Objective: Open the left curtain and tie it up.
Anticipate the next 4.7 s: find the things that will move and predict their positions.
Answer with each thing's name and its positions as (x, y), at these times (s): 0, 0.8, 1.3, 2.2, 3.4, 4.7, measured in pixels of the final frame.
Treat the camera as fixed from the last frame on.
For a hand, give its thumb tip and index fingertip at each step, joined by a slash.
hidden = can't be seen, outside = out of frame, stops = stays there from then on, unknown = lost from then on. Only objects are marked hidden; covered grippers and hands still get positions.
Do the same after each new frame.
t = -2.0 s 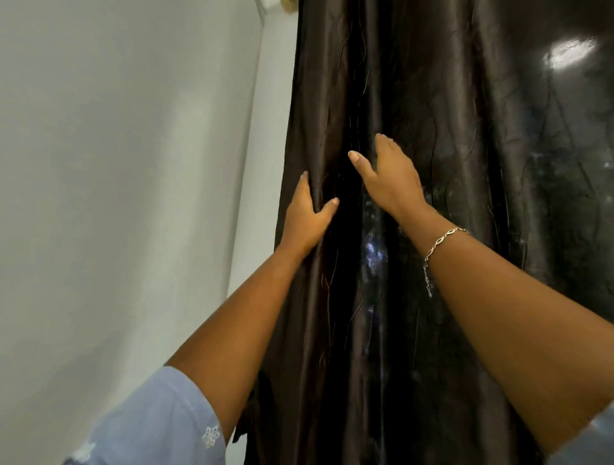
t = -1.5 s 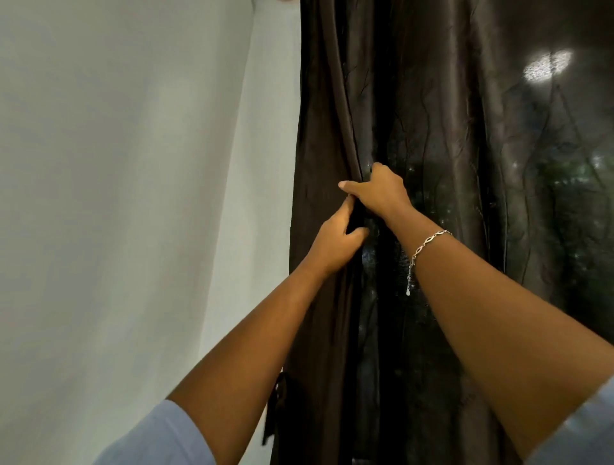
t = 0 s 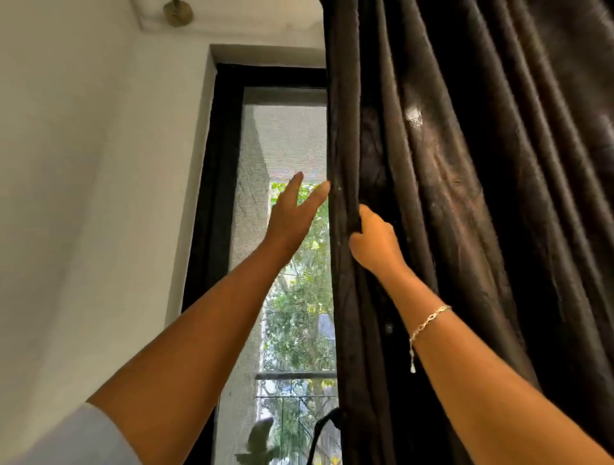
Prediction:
dark brown curtain: (393, 221) (382, 244) (372, 231) (400, 293) (396, 229) (414, 224)
left hand: (327, 183)/(302, 170) (316, 215)/(327, 205) (297, 218)/(312, 201) (344, 226)/(353, 223) (362, 227)/(367, 230) (383, 242)/(379, 240)
right hand: (357, 233)/(350, 211) (366, 187)/(416, 162) (333, 213)/(335, 186) (367, 246)/(369, 205) (388, 261)/(378, 214) (482, 193)/(481, 191)

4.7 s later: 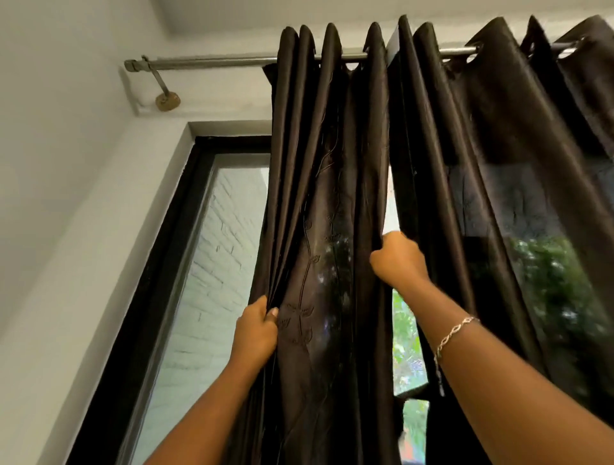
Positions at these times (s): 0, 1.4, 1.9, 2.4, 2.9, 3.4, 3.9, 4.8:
dark brown curtain: (326, 288) (277, 395) (290, 448) outside outside outside outside outside
left hand: (272, 308)/(276, 305) (256, 345)/(269, 331) outside outside outside outside outside outside
right hand: (374, 256)/(379, 254) (289, 362)/(299, 364) outside/(273, 456) outside outside outside outside outside

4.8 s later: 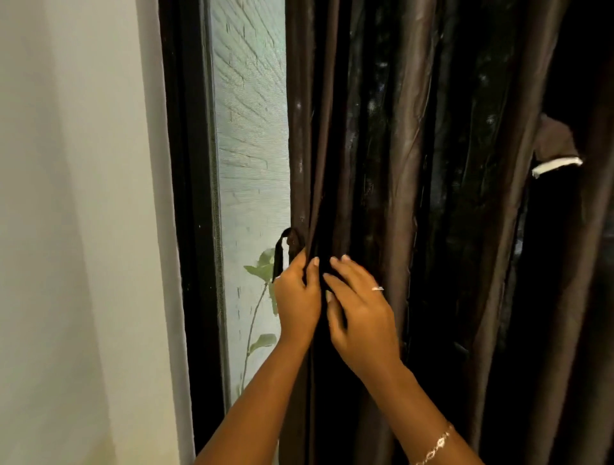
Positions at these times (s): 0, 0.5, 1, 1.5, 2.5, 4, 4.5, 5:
dark brown curtain: (398, 230) (398, 239) (399, 233) (396, 230) (373, 227) (361, 235) (357, 222) (355, 234)
dark brown fabric tie strap: (282, 244) (282, 244) (282, 244) (282, 244) (282, 244) (299, 243) (322, 259) (346, 274)
left hand: (313, 256)/(319, 245) (330, 258)/(331, 245) (343, 265)/(341, 259) (364, 265)/(365, 259) (370, 271)/(367, 261) (333, 261)/(343, 248) (379, 241)/(363, 243) (364, 252)/(349, 238)
right hand: (335, 290)/(330, 261) (348, 305)/(355, 250) (410, 301)/(450, 254) (379, 306)/(400, 252) (365, 256)/(357, 247) (372, 263)/(361, 243) (346, 295)/(348, 247) (374, 260)/(359, 254)

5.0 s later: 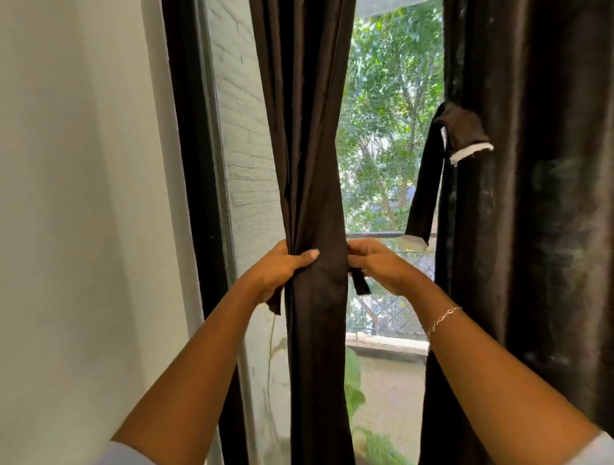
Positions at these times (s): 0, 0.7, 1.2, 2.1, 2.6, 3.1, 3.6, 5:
dark brown curtain: (315, 235) (313, 214) (320, 211) (320, 212) (307, 216) (296, 194) (299, 194) (312, 232)
dark brown fabric tie strap: (358, 278) (317, 276) (318, 281) (325, 271) (312, 252) (299, 244) (300, 235) (319, 260)
left hand: (320, 251)/(314, 240) (310, 245)/(303, 237) (320, 211)/(299, 218) (317, 254)/(328, 250) (318, 274)/(321, 260) (303, 258)/(293, 234) (303, 251)/(297, 241) (304, 257)/(303, 254)
right hand: (342, 259)/(328, 255) (310, 264)/(301, 280) (313, 260)/(305, 270) (328, 288)/(320, 300) (325, 231)/(320, 237) (286, 218)/(292, 228) (291, 210)/(301, 222) (331, 259)/(326, 263)

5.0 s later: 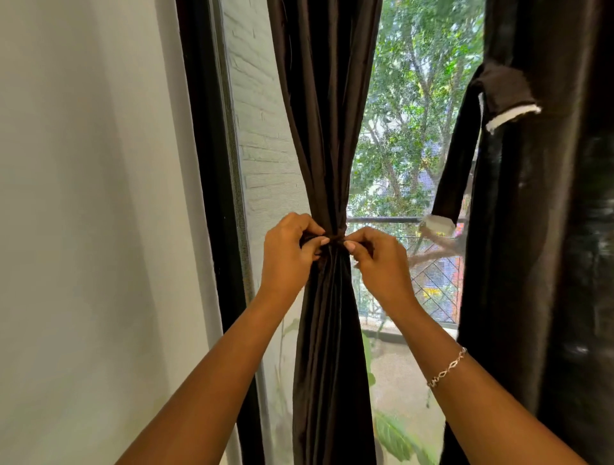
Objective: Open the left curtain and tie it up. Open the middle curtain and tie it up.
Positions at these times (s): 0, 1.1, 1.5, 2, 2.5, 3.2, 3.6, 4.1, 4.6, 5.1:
dark brown curtain: (328, 211) (325, 258) (332, 157) outside outside outside (72, 64) outside stops
dark brown fabric tie strap: (335, 240) (178, 228) (178, 228) (178, 228) (178, 228) (178, 228) (178, 228) (178, 228) (178, 228) hidden
left hand: (320, 236)/(319, 233) (336, 303)/(314, 268) (345, 113)/(324, 85) (335, 44)/outside outside (45, 82)/(20, 35) (92, 112)/(69, 62) (195, 214)/(183, 188) outside/(332, 431) outside
right hand: (348, 239)/(342, 243) (333, 266)/(332, 260) (333, 88)/(333, 81) outside outside (24, 13)/outside (62, 17)/outside (211, 189)/(251, 163) outside/(403, 437) outside

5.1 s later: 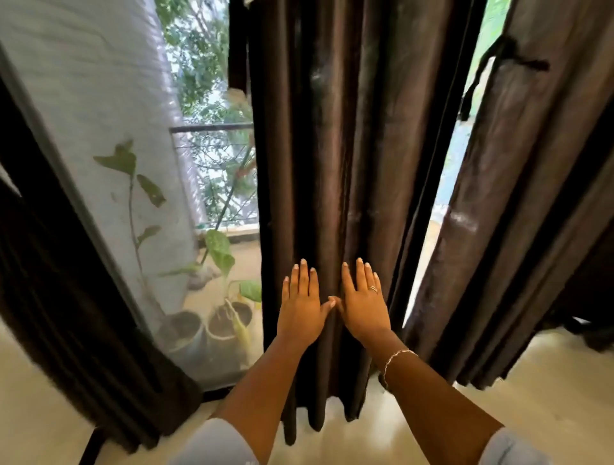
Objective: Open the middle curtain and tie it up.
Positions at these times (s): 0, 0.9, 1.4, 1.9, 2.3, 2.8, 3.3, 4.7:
dark brown curtain: (345, 182) (345, 182) outside outside outside outside outside outside
left hand: (332, 306)/(309, 296) outside outside outside outside outside outside outside
right hand: (331, 289)/(347, 258) outside outside outside outside outside outside outside

